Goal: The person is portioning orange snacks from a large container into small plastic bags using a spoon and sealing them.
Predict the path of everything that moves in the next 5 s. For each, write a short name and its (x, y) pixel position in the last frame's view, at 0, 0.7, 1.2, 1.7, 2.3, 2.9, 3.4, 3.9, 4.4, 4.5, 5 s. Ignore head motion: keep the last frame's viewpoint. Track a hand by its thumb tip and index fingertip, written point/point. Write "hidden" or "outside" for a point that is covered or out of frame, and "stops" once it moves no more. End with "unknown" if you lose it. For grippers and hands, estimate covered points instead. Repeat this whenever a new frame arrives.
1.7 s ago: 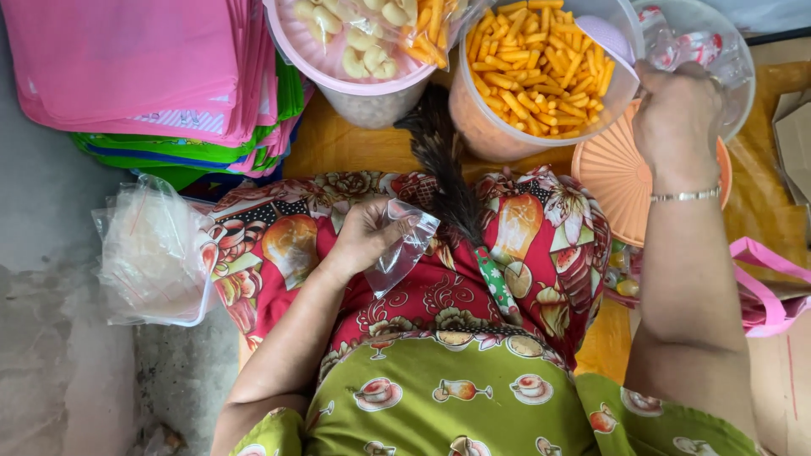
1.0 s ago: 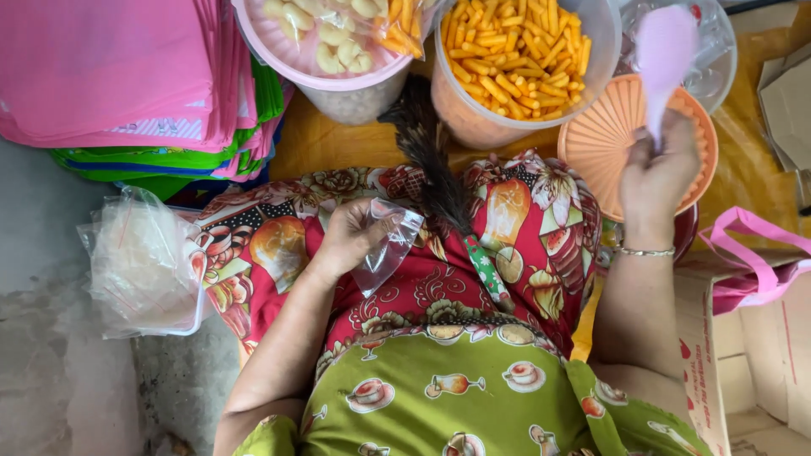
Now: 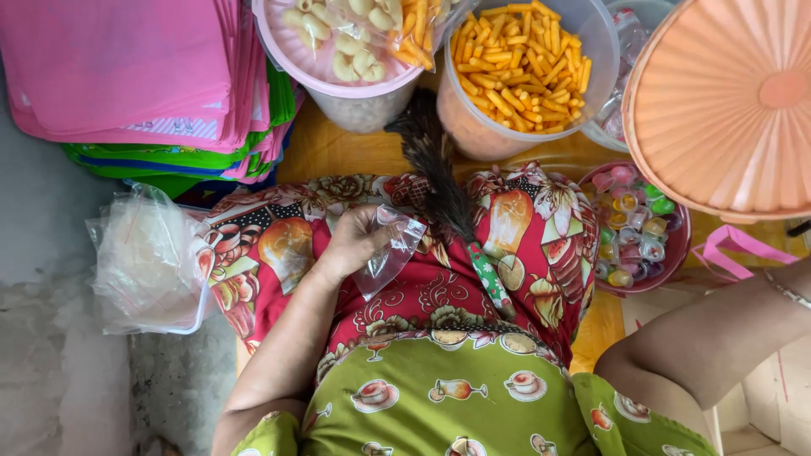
lilac plastic spoon: (700, 113) (639, 38) (569, 25) (638, 46) (679, 4) (531, 19) (681, 235) (686, 276) (647, 281) (640, 284) (574, 293)
round orange ribbed lid: (767, 91) (537, 48) (524, 45) (527, 48) (541, 54) (538, 50) (541, 80) stops
small clear zip bag: (390, 251) (380, 247) (379, 246) (382, 245) (384, 244) (382, 245) (386, 247) (386, 251) (393, 263) (402, 273) (437, 309)
left hand: (404, 225)/(400, 224) (395, 223)/(393, 225) (392, 224)/(391, 224) (395, 224)/(393, 224) (398, 222)/(393, 222) (398, 224)/(394, 223) (401, 225)/(397, 225) (405, 229)/(402, 227) (409, 237)/(405, 234) (416, 249)/(414, 244) (457, 294)/(450, 288)
right hand: (778, 131)/(788, 108) (615, 79)/(619, 80) (562, 64)/(579, 49) (594, 82)/(603, 87) (663, 46)/(649, 48) (547, 49)/(550, 63) (680, 262)/(679, 270) (635, 275)/(631, 282) (629, 299)/(620, 301) (623, 303)/(612, 304) (541, 294)/(546, 281)

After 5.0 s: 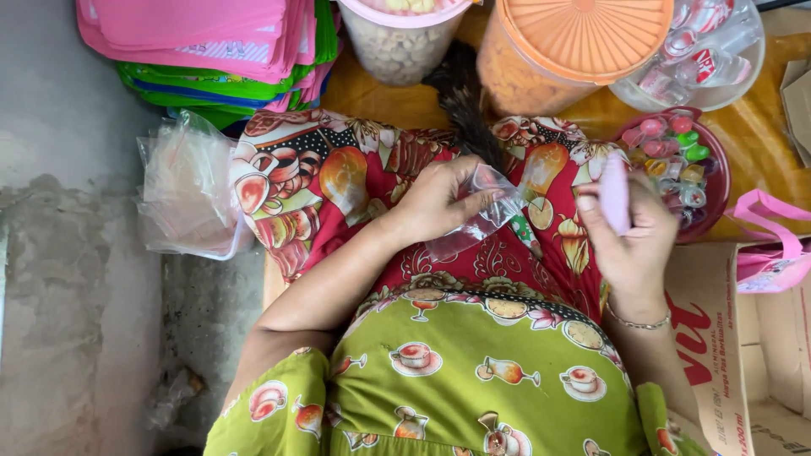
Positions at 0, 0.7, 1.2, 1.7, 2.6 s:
lilac plastic spoon: (616, 196) (513, 184) (504, 175) (682, 228) (667, 198)
small clear zip bag: (479, 213) hidden hidden (493, 152) (553, 83)
left hand: (500, 197)/(492, 193) (527, 241)/(513, 178) (512, 203)/(513, 166) (515, 174)/(504, 134) (572, 107)/(558, 61)
right hand: (583, 199)/(587, 188) (537, 198)/(538, 193) (522, 193)/(524, 178) (709, 243)/(701, 243) (673, 223)/(681, 216)

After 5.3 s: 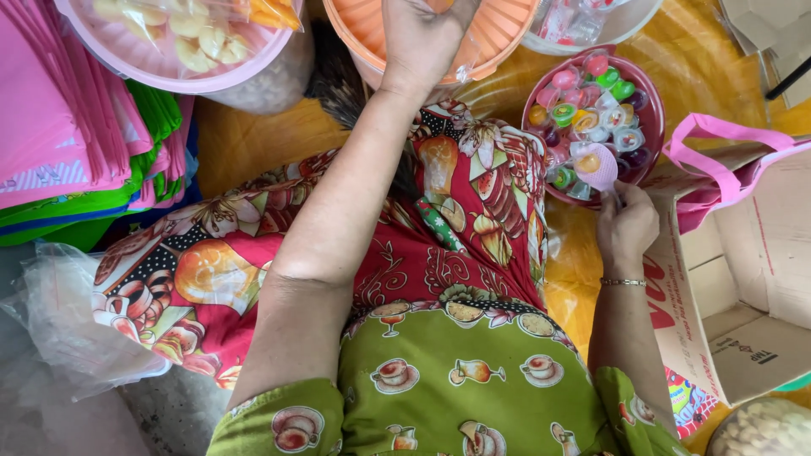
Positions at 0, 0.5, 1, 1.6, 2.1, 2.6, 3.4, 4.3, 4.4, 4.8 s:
lilac plastic spoon: (599, 171) (600, 177) (604, 157) (603, 179) (595, 167) (587, 154) (601, 159) outside outside outside
small clear zip bag: hidden hidden (446, 52) hidden hidden hidden hidden outside outside outside
clear whitish jelly cup: hidden hidden hidden hidden hidden hidden (601, 147) outside outside outside
right hand: (607, 194)/(614, 186) (607, 202)/(616, 191) (610, 186)/(615, 169) (626, 200)/(625, 194) (613, 188)/(617, 179) (605, 163)/(607, 172) (611, 187)/(617, 176) outside outside (527, 1)/outside

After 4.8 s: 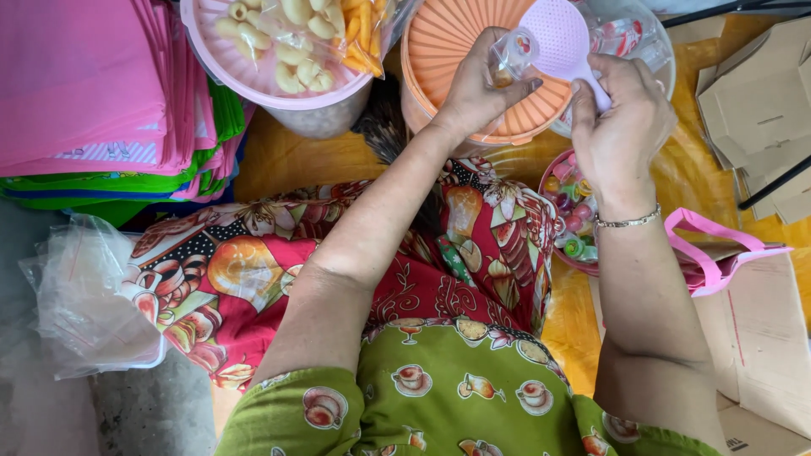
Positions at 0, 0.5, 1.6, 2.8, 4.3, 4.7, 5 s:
lilac plastic spoon: (561, 46) (544, 75) (555, 67) (566, 31) (551, 58) (557, 48) (552, 39)
small clear zip bag: (511, 63) (504, 68) (512, 78) (504, 62) (512, 102) (519, 108) (532, 113)
clear whitish jelly cup: (522, 47) (507, 54) (539, 58) hidden hidden hidden hidden
left hand: (540, 81)/(519, 51) (509, 67)/(507, 51) (505, 116)/(514, 64) (525, 57)/(522, 38) (544, 89)/(524, 69) (534, 95)/(535, 54) (516, 78)/(503, 59)
right hand: (581, 84)/(592, 59) (564, 102)/(567, 87) (582, 96)/(584, 79) (591, 75)/(602, 42) (533, 116)/(546, 107) (539, 106)/(537, 101) (551, 75)/(547, 82)

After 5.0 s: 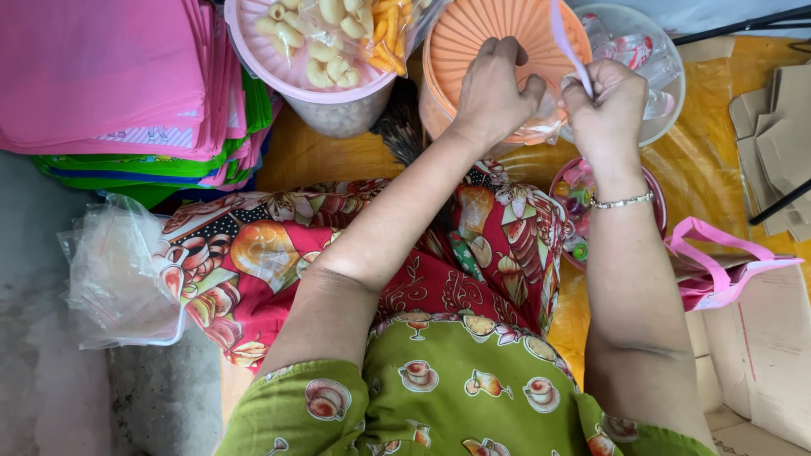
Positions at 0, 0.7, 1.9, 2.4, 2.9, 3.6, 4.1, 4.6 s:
lilac plastic spoon: (569, 44) (615, 37) (624, 222) (627, 210) (589, 205) (598, 219) (641, 173) (591, 77)
small clear zip bag: (547, 114) (557, 90) (523, 126) (490, 143) (487, 168) (506, 188) (537, 158) (549, 110)
purple jelly cup: hidden hidden hidden (584, 201) (584, 201) (597, 210) (644, 163) (575, 94)
left hand: (533, 81)/(521, 63) (546, 55)/(554, 56) (541, 155)/(511, 127) (520, 160)/(490, 133) (514, 187)/(492, 158) (529, 212)/(504, 178) (545, 176)/(525, 139) (575, 125)/(524, 95)
right hand: (567, 78)/(563, 84) (581, 62)/(594, 54) (639, 249)/(644, 244) (633, 242)/(642, 224) (599, 226)/(601, 217) (612, 237)/(610, 230) (667, 199)/(659, 188) (624, 116)/(620, 94)

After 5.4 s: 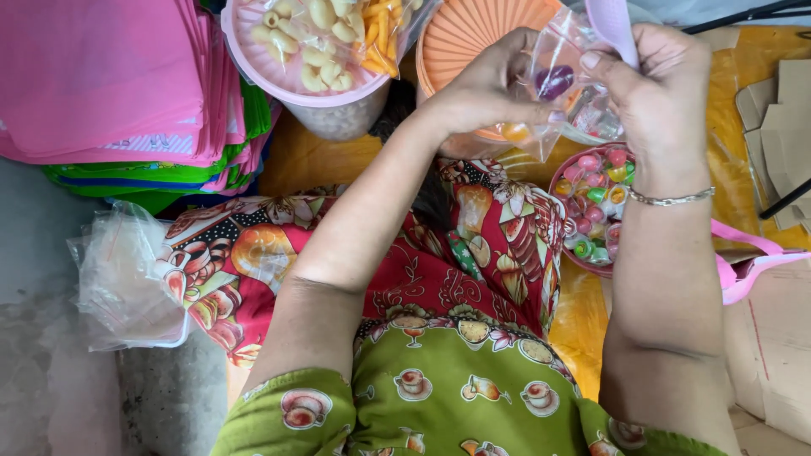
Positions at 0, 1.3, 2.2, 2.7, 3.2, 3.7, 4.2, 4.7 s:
lilac plastic spoon: (613, 25) (585, 58) (537, 55) (531, 48) stops
small clear zip bag: (553, 82) (523, 114) (498, 98) (510, 94) (511, 95) (509, 96) stops
orange jelly cup: (514, 129) (493, 150) (474, 135) hidden hidden hidden hidden hidden
purple jelly cup: (554, 82) (503, 132) (484, 108) (496, 96) (497, 97) (496, 103) stops
left hand: (558, 118)/(556, 56) (516, 98)/(515, 112) (486, 69)/(477, 88) (505, 75)/(513, 70) (508, 78)/(504, 75) (511, 85)/(509, 78) (523, 84)/(520, 80) (518, 90)/(519, 78)
right hand: (586, 55)/(590, 54) (563, 104)/(577, 102) (552, 100)/(563, 68) (529, 83)/(544, 57) (530, 83)/(534, 78) (532, 88)/(535, 78) (527, 88)/(531, 83) (532, 94)/(538, 94)

